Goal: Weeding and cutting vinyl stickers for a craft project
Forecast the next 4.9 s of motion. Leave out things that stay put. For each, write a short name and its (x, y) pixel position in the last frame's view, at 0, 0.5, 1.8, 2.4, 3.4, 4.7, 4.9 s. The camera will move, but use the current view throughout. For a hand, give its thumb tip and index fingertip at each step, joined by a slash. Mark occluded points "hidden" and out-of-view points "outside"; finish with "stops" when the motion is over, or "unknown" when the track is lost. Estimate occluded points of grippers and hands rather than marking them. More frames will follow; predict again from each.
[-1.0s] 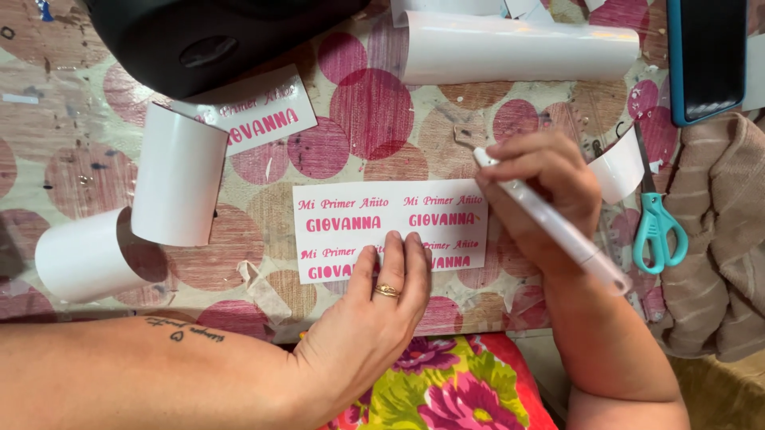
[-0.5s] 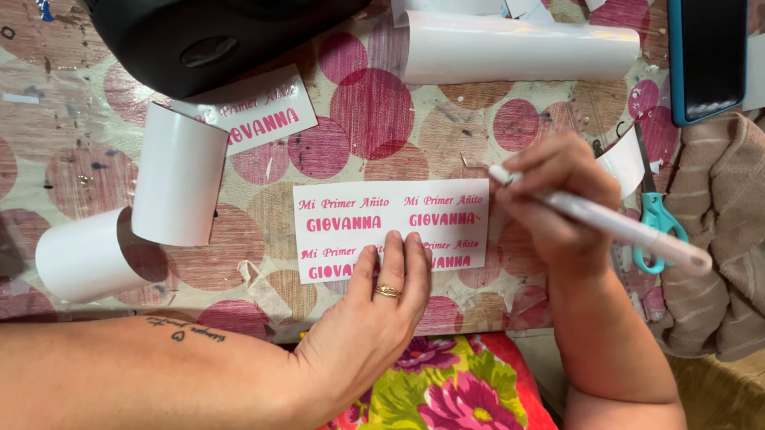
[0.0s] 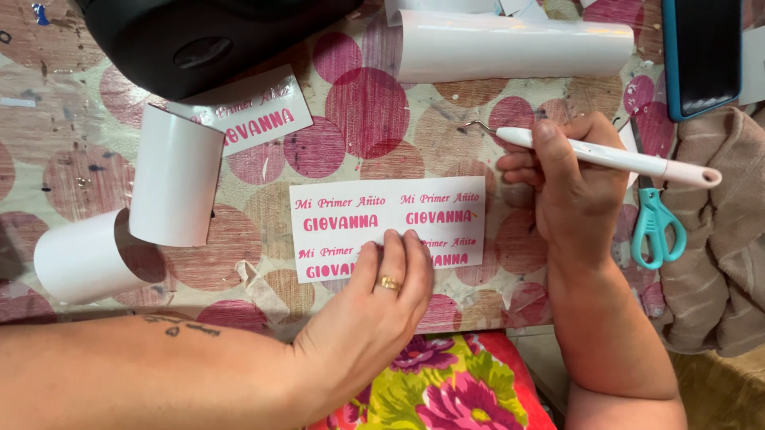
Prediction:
white weeding hook tool: (598, 154) (568, 192) (597, 211) (642, 231) (603, 226) (559, 238) (554, 236)
white sheet with four pink name decals: (387, 228) (388, 232) (373, 229) (367, 226) stops
left hand: (405, 295)/(423, 239) (443, 148)/(434, 147) (403, 296)/(435, 254) (404, 300)/(430, 255) (407, 298)/(432, 254) (425, 314)/(455, 267) (421, 305)/(448, 259)
right hand: (545, 123)/(555, 147) (507, 166)/(517, 169) (495, 184)/(525, 186) (543, 201)/(570, 196) (508, 198)/(537, 203) (460, 210)/(490, 211) (456, 211)/(489, 211)

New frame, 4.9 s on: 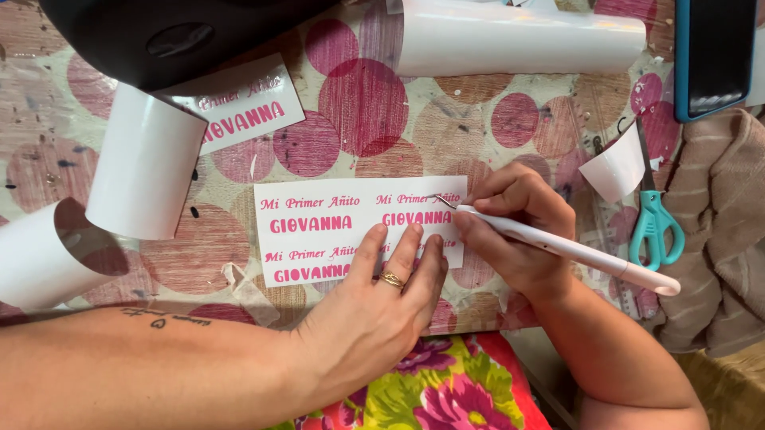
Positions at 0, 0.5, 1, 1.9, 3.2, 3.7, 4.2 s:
white weeding hook tool: (559, 245) (557, 244) (557, 244) (622, 273) (554, 251) (556, 253) (611, 266)
right hand: (457, 216)/(491, 217) (456, 215)/(485, 216) (456, 215)/(490, 218) (510, 235)/(546, 233) (455, 220)/(486, 221) (456, 223)/(487, 224) (491, 246)/(526, 240)

